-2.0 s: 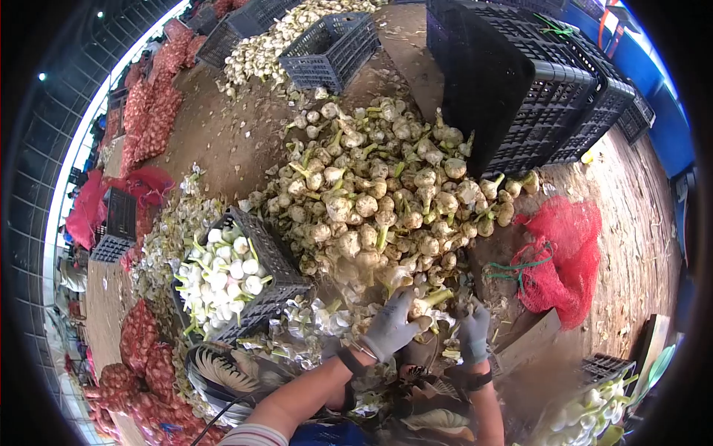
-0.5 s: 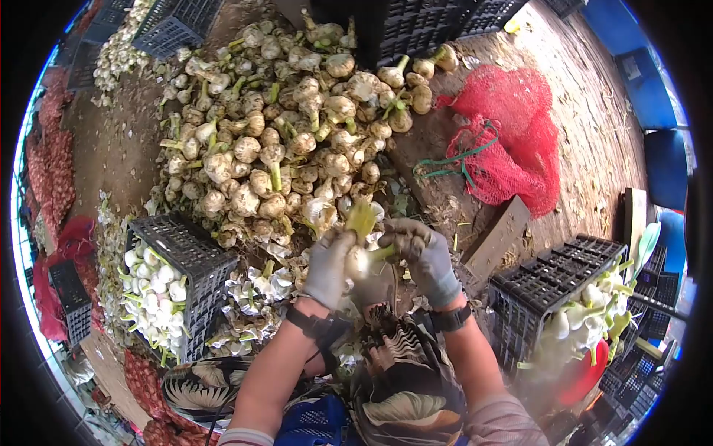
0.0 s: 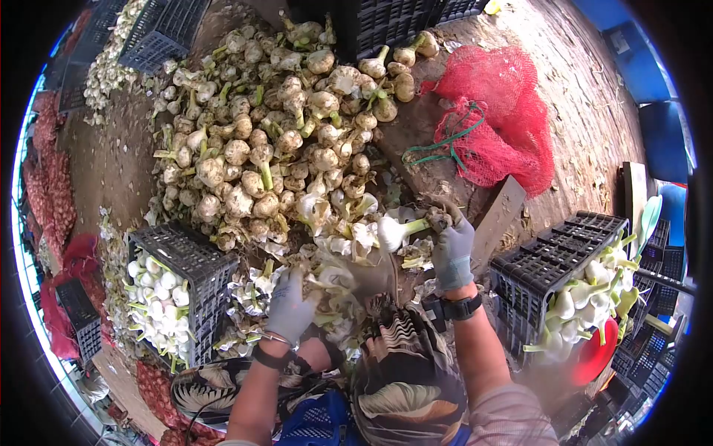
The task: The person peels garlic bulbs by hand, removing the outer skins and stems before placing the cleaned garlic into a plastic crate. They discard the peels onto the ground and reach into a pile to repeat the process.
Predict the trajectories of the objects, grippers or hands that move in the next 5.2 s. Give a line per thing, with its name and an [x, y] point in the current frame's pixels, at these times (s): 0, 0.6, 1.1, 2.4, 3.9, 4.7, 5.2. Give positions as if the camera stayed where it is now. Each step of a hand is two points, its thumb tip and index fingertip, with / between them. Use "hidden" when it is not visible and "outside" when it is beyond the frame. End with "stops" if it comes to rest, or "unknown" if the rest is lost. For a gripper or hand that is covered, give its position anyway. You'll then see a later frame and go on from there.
garlic bulb with green stem: [391, 233] [566, 267] hidden hidden hidden hidden hidden
garlic bulb with green stem: hidden hidden hidden [333, 227] [353, 258] [392, 231] [600, 277]
left hand: [318, 277]/[308, 263] [329, 271]/[326, 256] [350, 319]/[341, 311] [346, 239]/[332, 208] [344, 242]/[364, 239] [342, 276]/[330, 263] [335, 270]/[332, 254]
right hand: [433, 210]/[430, 197] [585, 303]/[602, 283] [588, 308]/[605, 288] [360, 214]/[356, 213] [371, 234]/[358, 203] [413, 216]/[405, 212] [612, 289]/[615, 278]

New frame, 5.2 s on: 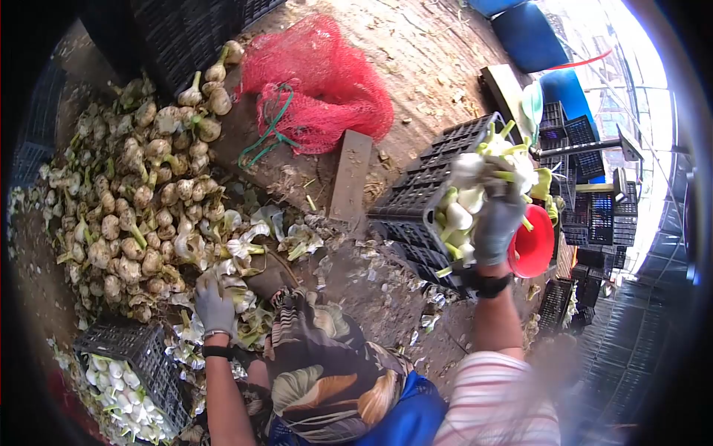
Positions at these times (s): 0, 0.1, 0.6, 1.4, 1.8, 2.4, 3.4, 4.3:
garlic bulb with green stem: hidden hidden hidden [210, 246] [207, 244] [207, 247] [227, 261] [242, 226]
left hand: [229, 291]/[220, 279] [249, 312]/[238, 301] [243, 302]/[237, 306] [218, 246]/[203, 234] [209, 246]/[206, 237] [214, 250]/[195, 236] [212, 253]/[228, 251] [223, 279]/[211, 265]
right hand: [490, 175]/[487, 163] [543, 191]/[544, 177] [460, 219]/[459, 205] [226, 218]/[222, 214] [223, 225]/[219, 222] [221, 237]/[214, 232] [246, 241]/[239, 232] [263, 216]/[259, 210]

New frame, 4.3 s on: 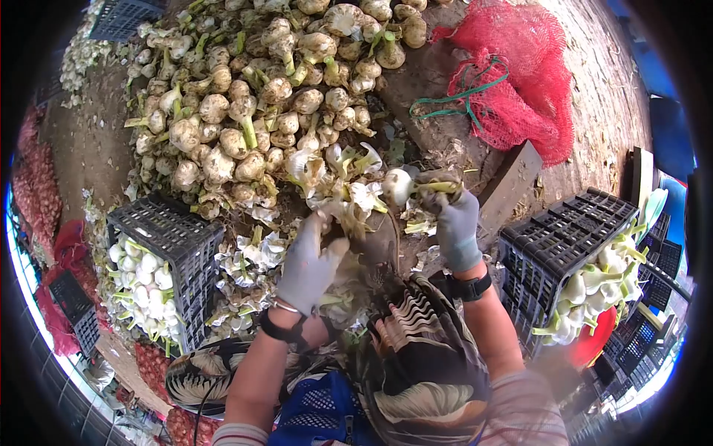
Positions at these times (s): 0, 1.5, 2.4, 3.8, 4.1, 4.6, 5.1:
garlic bulb with green stem: [397, 186] [391, 239] [367, 226] [499, 273] [604, 330] [598, 306] [598, 306]
left hand: [347, 235]/[336, 209] [372, 252]/[368, 245] [358, 222]/[350, 189] [370, 331]/[376, 328] [290, 255]/[296, 246] [274, 213]/[276, 196] outside
right hand: [427, 189]/[425, 179] [401, 205]/[397, 201] [403, 201]/[396, 190] [562, 346]/[563, 331] [610, 370]/[618, 363] [522, 352]/[530, 343] outside

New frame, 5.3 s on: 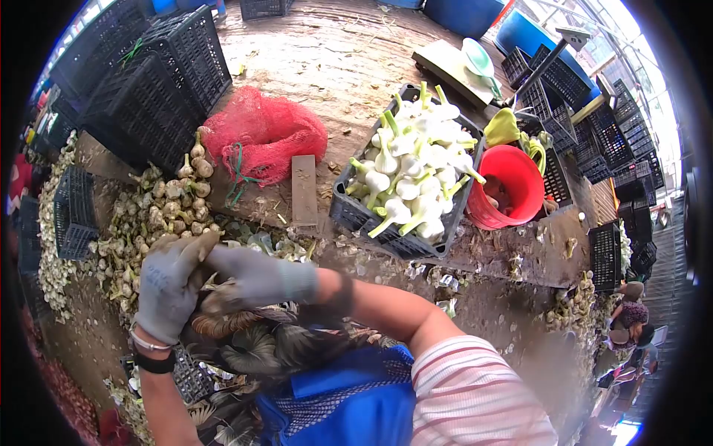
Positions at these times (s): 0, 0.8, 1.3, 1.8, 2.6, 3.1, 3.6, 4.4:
white garlic bulb with long stem: hidden hidden [357, 230] [343, 224] [335, 219] [331, 217] [326, 211] hidden
knife: hidden hidden hidden [521, 192] [389, 239] [388, 238] [507, 189] hidden
left hand: [194, 265]/[203, 238] [433, 239]/[402, 189] [369, 240]/[359, 226] [357, 234]/[342, 216] [344, 228]/[334, 208] [342, 224]/[331, 211] [335, 216]/[320, 196] [292, 186]/[287, 171]
right hand: [214, 298]/[200, 267] [491, 184]/[478, 156] [486, 186]/[489, 188] [523, 205]/[522, 191] [409, 268]/[401, 256] [408, 269]/[398, 258] [498, 218]/[506, 201] [403, 221]/[391, 197]

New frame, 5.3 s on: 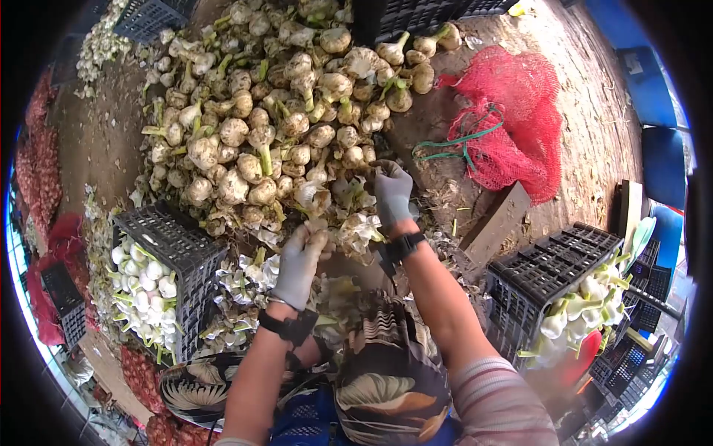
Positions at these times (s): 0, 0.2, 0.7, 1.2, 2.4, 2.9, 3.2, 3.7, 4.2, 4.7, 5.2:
garlic bulb with green stem: hidden [347, 212] [352, 217] [349, 228] [386, 220] [366, 231] [359, 231] [370, 246] [383, 255] [387, 251] [376, 250]
left hand: [321, 235]/[323, 223] [348, 224]/[338, 189] [362, 228]/[351, 202] [340, 213]/[356, 211] [353, 256]/[348, 256] [352, 239]/[353, 229] [350, 239]/[353, 232] [363, 244]/[359, 239] [367, 248]/[362, 248] [376, 272]/[365, 272] [359, 253]/[361, 245]
right hand: [373, 172]/[370, 166] [384, 202]/[375, 193] [377, 213]/[373, 208] [374, 225]/[366, 211] [414, 221]/[409, 208] [381, 245]/[378, 226] [375, 251]/[369, 234] [387, 237]/[384, 228] [402, 233]/[391, 231] [416, 236]/[391, 232] [393, 241]/[388, 233]

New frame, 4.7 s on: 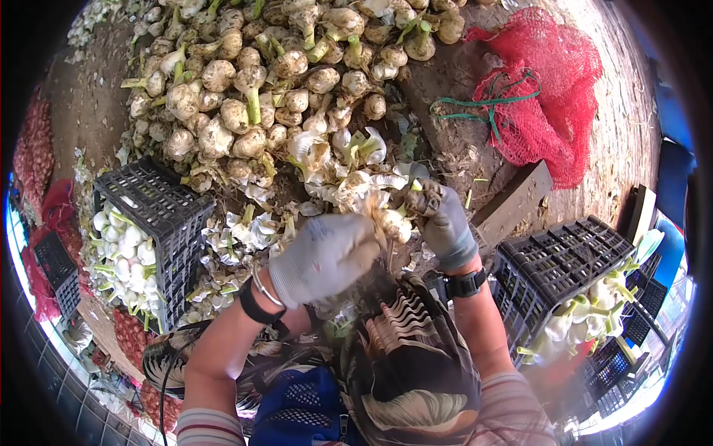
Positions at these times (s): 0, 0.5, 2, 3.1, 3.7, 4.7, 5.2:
garlic bulb with green stem: [393, 225] [379, 223] [161, 248] hidden hidden hidden hidden
garlic bulb with green stem: hidden hidden hidden [337, 183] [351, 182] [354, 212] [387, 204]
left hand: [377, 252]/[364, 249] [359, 224]/[361, 214] [185, 244]/[143, 231] [348, 183]/[338, 163] [360, 188]/[347, 156] [341, 185]/[346, 190] [320, 245]/[305, 211]
right hand: [431, 211]/[399, 199] [401, 214]/[396, 202] [405, 176]/[398, 159] [367, 183]/[368, 143] [373, 175]/[365, 161] [382, 204]/[372, 190] [413, 192]/[409, 190]

